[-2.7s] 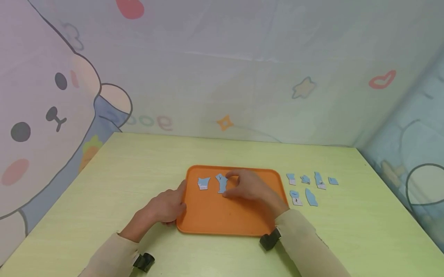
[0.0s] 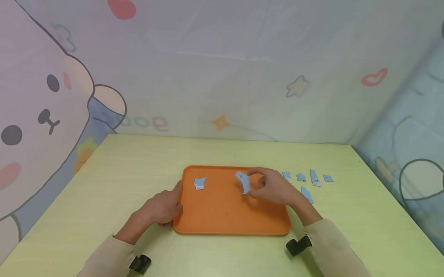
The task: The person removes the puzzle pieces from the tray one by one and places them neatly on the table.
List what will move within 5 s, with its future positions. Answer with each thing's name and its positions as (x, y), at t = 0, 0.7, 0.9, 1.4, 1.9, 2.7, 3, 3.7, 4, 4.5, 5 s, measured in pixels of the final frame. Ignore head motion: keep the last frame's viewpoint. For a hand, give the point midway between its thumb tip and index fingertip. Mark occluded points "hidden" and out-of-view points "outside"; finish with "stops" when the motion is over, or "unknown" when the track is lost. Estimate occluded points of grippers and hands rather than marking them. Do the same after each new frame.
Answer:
long blue puzzle piece: (244, 182) (263, 182) (268, 182) (276, 185) (287, 188) (303, 189) (309, 189) (317, 193) (321, 195) (324, 198) (324, 200)
right hand: (244, 182) (261, 183) (266, 183) (274, 186) (284, 187) (299, 188) (304, 189) (312, 192) (316, 194) (318, 196) (318, 188)

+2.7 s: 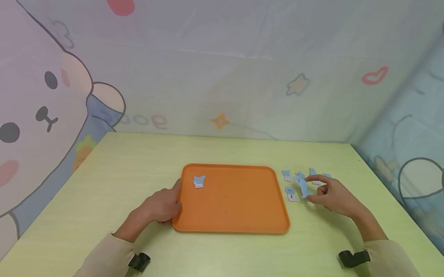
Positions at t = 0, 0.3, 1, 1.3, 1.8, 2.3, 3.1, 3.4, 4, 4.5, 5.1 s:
long blue puzzle piece: (303, 187) (309, 188) (317, 192) (321, 193) (324, 196) stops
right hand: (298, 187) (304, 187) (312, 190) (315, 192) (318, 195) (318, 186) (280, 177) (267, 177) (243, 176) (231, 177) (222, 179)

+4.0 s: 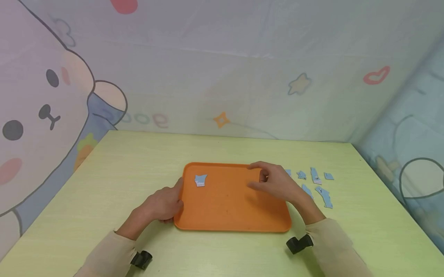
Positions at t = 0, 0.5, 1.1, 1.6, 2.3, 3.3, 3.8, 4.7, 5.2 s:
short blue and white puzzle piece: (201, 180) (201, 180) (201, 180) (201, 180) (201, 180) (200, 180) (200, 181) (210, 176) (223, 180)
right hand: (244, 175) (232, 176) (223, 178) (214, 179) (208, 180) (202, 178) (203, 179) (211, 174) (223, 178)

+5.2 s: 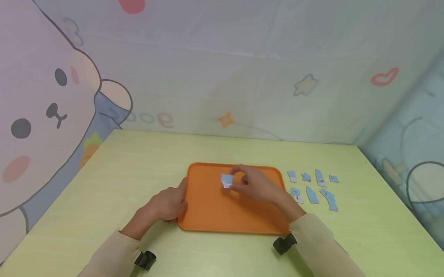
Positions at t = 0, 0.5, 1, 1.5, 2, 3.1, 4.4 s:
short blue and white puzzle piece: (227, 181) (239, 186) (251, 186) (269, 185) (292, 185) (317, 188) (343, 196)
right hand: (227, 179) (240, 185) (250, 185) (267, 184) (288, 185) (311, 187) (336, 193)

